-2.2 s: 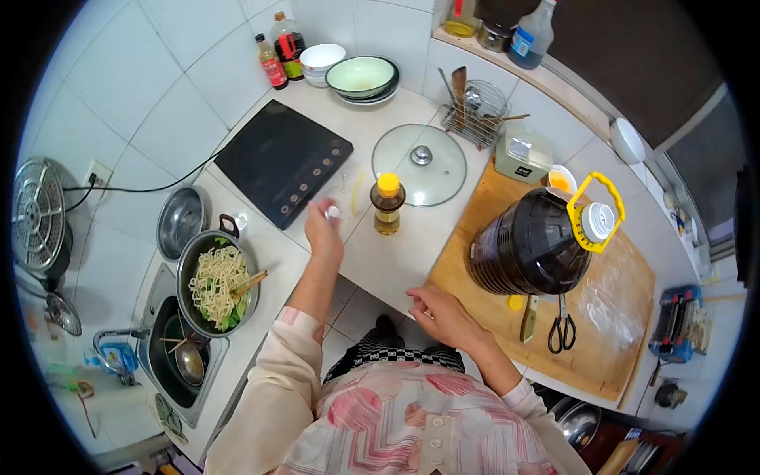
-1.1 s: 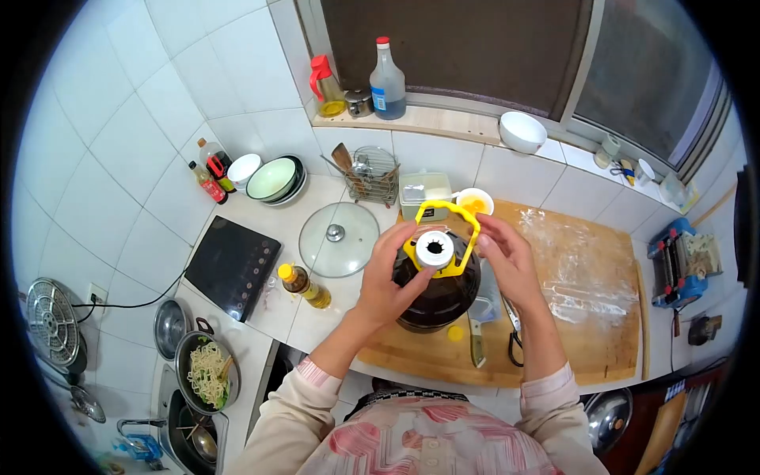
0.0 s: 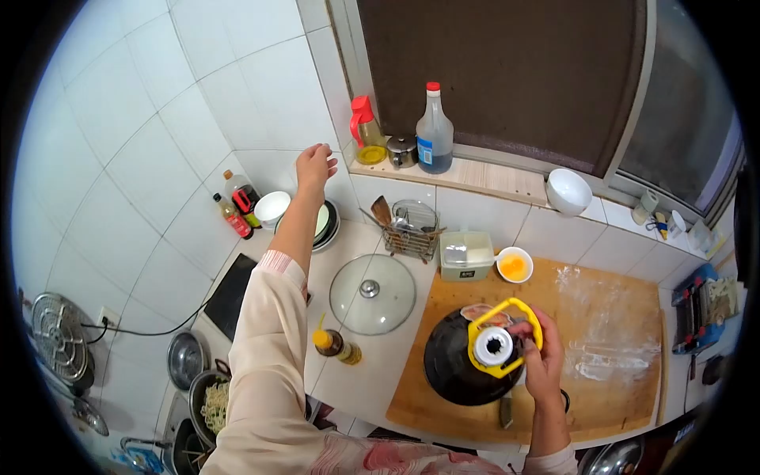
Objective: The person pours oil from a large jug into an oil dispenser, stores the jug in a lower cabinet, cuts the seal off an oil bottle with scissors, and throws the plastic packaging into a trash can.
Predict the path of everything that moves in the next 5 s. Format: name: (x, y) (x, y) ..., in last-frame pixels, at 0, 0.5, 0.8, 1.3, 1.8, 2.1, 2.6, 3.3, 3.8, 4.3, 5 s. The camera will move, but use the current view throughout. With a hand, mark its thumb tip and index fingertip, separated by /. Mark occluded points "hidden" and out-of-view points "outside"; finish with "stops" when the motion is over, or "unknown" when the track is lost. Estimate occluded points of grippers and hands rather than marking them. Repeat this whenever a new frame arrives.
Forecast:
large dark oil jug with yellow handle: (473, 354) (469, 358) (470, 358) (471, 355) (470, 358) (471, 360) (458, 360) stops
glass oil dispenser: (369, 142) (371, 142) (369, 138) (326, 209) (380, 407) (416, 407) (411, 401) (400, 420) (376, 426) (370, 437) (369, 438)
red dispenser lid with handle: (361, 110) (362, 110) (360, 98) (288, 137) (371, 394) (410, 400) (414, 398) (426, 416) (412, 426) (408, 442) (398, 442)
red and white label tag: (484, 313) (482, 307) (484, 308) (498, 320) hidden hidden hidden hidden hidden hidden hidden
left hand: (326, 145)/(325, 145) (363, 120)/(361, 126) (362, 109)/(361, 120) (275, 169)/(278, 190) (365, 418)/(365, 419) (405, 420)/(400, 421) (404, 428)/(401, 418) (372, 425)/(369, 410) (349, 452)/(327, 419) (320, 452)/(332, 419) (325, 432)/(361, 415)
right hand: (526, 343)/(531, 311) (527, 341)/(534, 314) (528, 342)/(534, 314) (527, 341)/(531, 309) (525, 338)/(527, 308) (532, 348)/(538, 320) (424, 428)/(437, 412) (409, 422)/(428, 409) (391, 421)/(399, 417) (376, 447)/(386, 437) outside/(373, 446)

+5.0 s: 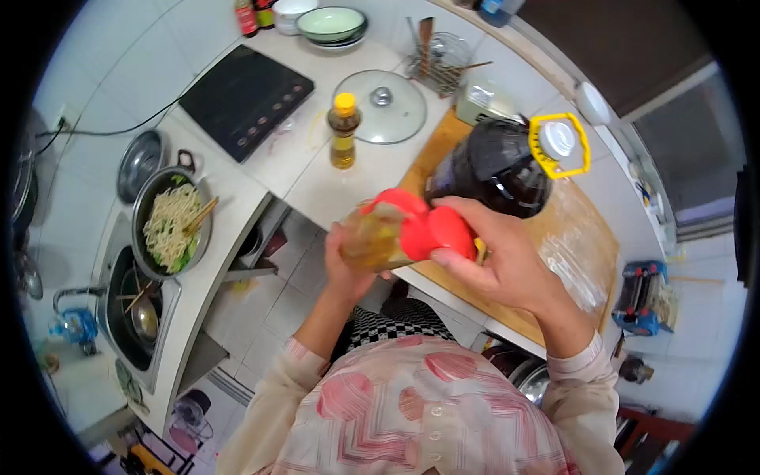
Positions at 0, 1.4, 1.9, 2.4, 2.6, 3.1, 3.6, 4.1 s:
large dark oil jug with yellow handle: (493, 169) (496, 174) (500, 162) (501, 150) stops
glass oil dispenser: (376, 239) (422, 219) (450, 211) (441, 205) (389, 212) (301, 204) (292, 191) (298, 173)
red dispenser lid with handle: (435, 233) (456, 243) (483, 240) (476, 231) (426, 245) (329, 236) (314, 224) (315, 199)
small oil bottle with yellow cap: (343, 131) (343, 131) (343, 131) (343, 131) (343, 131) (347, 135) (313, 94) (308, 90)
left hand: (325, 220)/(373, 205) (394, 197)/(426, 194) (425, 190)/(453, 189) (415, 181)/(445, 184) (364, 186)/(401, 190) (273, 182)/(316, 182) (261, 174)/(304, 172) (268, 158)/(311, 160)
right hand: (443, 268)/(439, 208) (554, 191)/(532, 175) (559, 168)/(540, 158) (562, 171)/(546, 162) (522, 222)/(510, 223) (333, 154)/(348, 135) (307, 118)/(320, 102) (364, 137)/(361, 137)

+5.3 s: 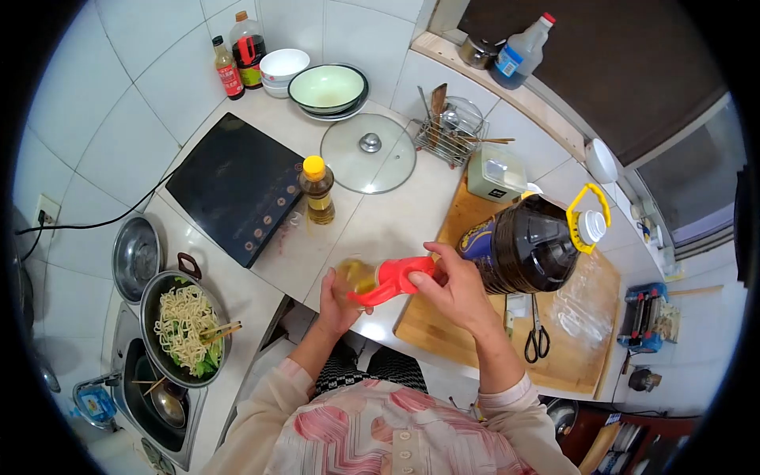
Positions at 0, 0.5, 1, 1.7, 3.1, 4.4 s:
glass oil dispenser: (359, 279) (374, 283) (377, 283) (375, 283) (375, 290) (379, 274)
red dispenser lid with handle: (406, 275) (417, 284) (426, 290) (425, 294) (459, 308) (459, 308)
left hand: (327, 267)/(359, 260) (345, 267)/(370, 259) (350, 267)/(374, 258) (348, 272)/(369, 261) (346, 265)/(388, 269) (359, 260)/(362, 256)
right hand: (412, 278)/(427, 250) (424, 308)/(428, 257) (445, 277)/(443, 275) (443, 288)/(448, 270) (416, 323)/(440, 281) (373, 293)/(401, 252)

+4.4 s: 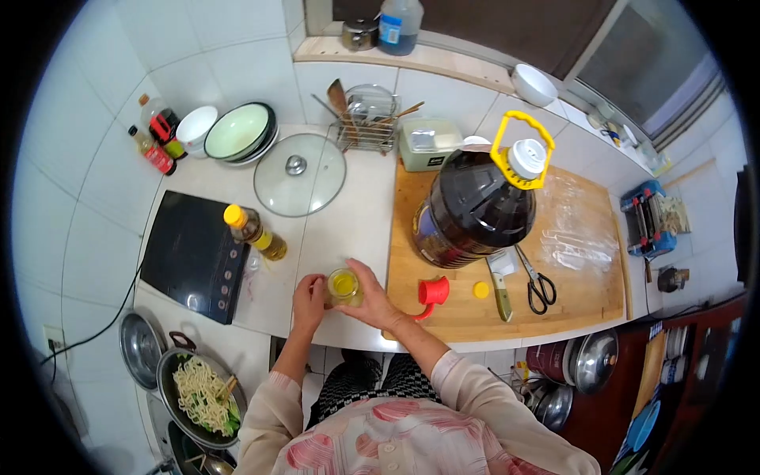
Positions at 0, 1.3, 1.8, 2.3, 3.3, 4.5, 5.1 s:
large dark oil jug with yellow handle: (475, 208) (475, 208) (460, 206) (462, 211) (497, 199) (504, 230) (504, 233)
red and white label tag: hidden hidden (473, 167) (453, 180) (534, 174) (525, 242) (565, 215)
left hand: (319, 280)/(322, 276) (509, 132)/(501, 120) (527, 203)/(514, 155) (434, 292)/(444, 277) (421, 213)/(420, 214) (522, 209)/(518, 176) (561, 184)/(562, 160)
right hand: (340, 308)/(350, 260) (585, 174)/(556, 165) (540, 159)/(522, 131) (488, 166)/(487, 174) (563, 134)/(563, 146) (574, 216)/(576, 200) (571, 203)/(566, 182)

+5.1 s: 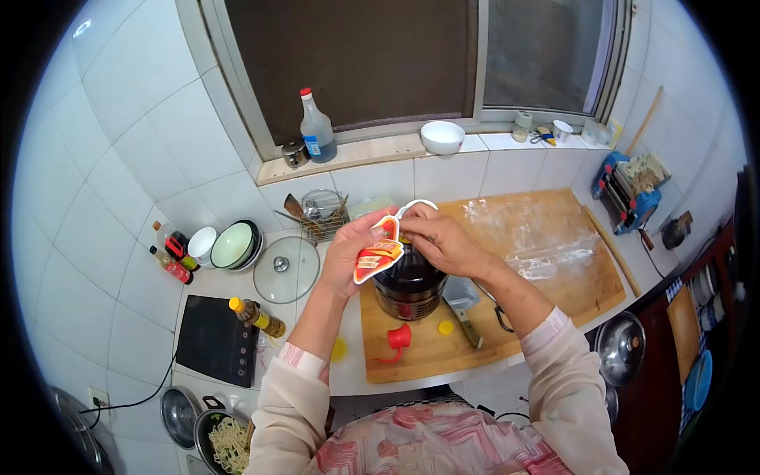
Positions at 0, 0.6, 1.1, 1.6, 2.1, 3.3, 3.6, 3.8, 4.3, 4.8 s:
large dark oil jug with yellow handle: (410, 279) (410, 279) (410, 279) (410, 279) (410, 279) (396, 267) (398, 265) (396, 263) (426, 259) (427, 256)
red and white label tag: (379, 253) (401, 260) (427, 242) (377, 219) (313, 271) (281, 355) stops
left hand: (380, 233)/(395, 212) (407, 236)/(419, 223) (420, 226)/(434, 219) (372, 212)/(389, 198) (300, 256)/(304, 254) (338, 328)/(340, 319) (364, 318)/(367, 314) (368, 308)/(375, 310) (379, 291)/(394, 297) (379, 283)/(399, 283)
right hand: (412, 239)/(395, 228) (435, 235)/(441, 233) (450, 218)/(450, 223) (409, 187)/(416, 195) (387, 207)/(378, 204) (401, 257)/(393, 238) (385, 247)/(393, 239) (384, 238)/(396, 230) (404, 189)/(414, 188) (406, 191)/(415, 189)

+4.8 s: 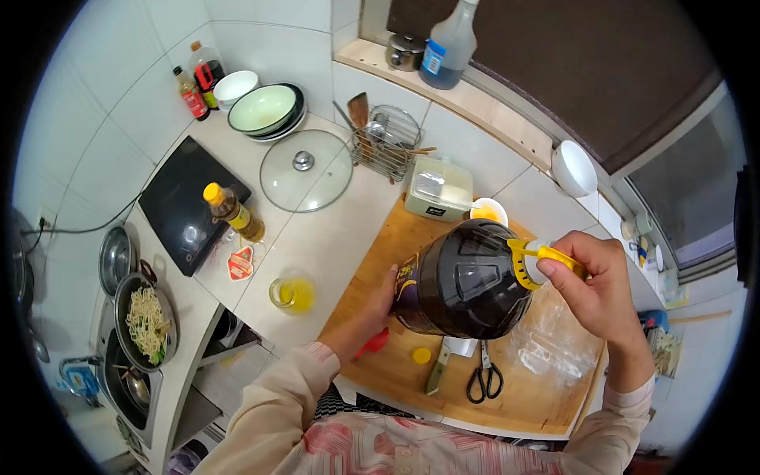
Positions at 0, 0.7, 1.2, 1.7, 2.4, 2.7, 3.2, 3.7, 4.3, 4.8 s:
large dark oil jug with yellow handle: (465, 281) (405, 351) (261, 377) (254, 365) (253, 359) (249, 357) (246, 359) (241, 360) (234, 356) (234, 360)
left hand: (394, 266)/(413, 277) (290, 346)/(330, 347) (204, 379)/(233, 370) (209, 376)/(235, 366) (211, 375)/(234, 369) (208, 375)/(229, 368) (204, 375)/(225, 370) (197, 378)/(219, 373) unknown

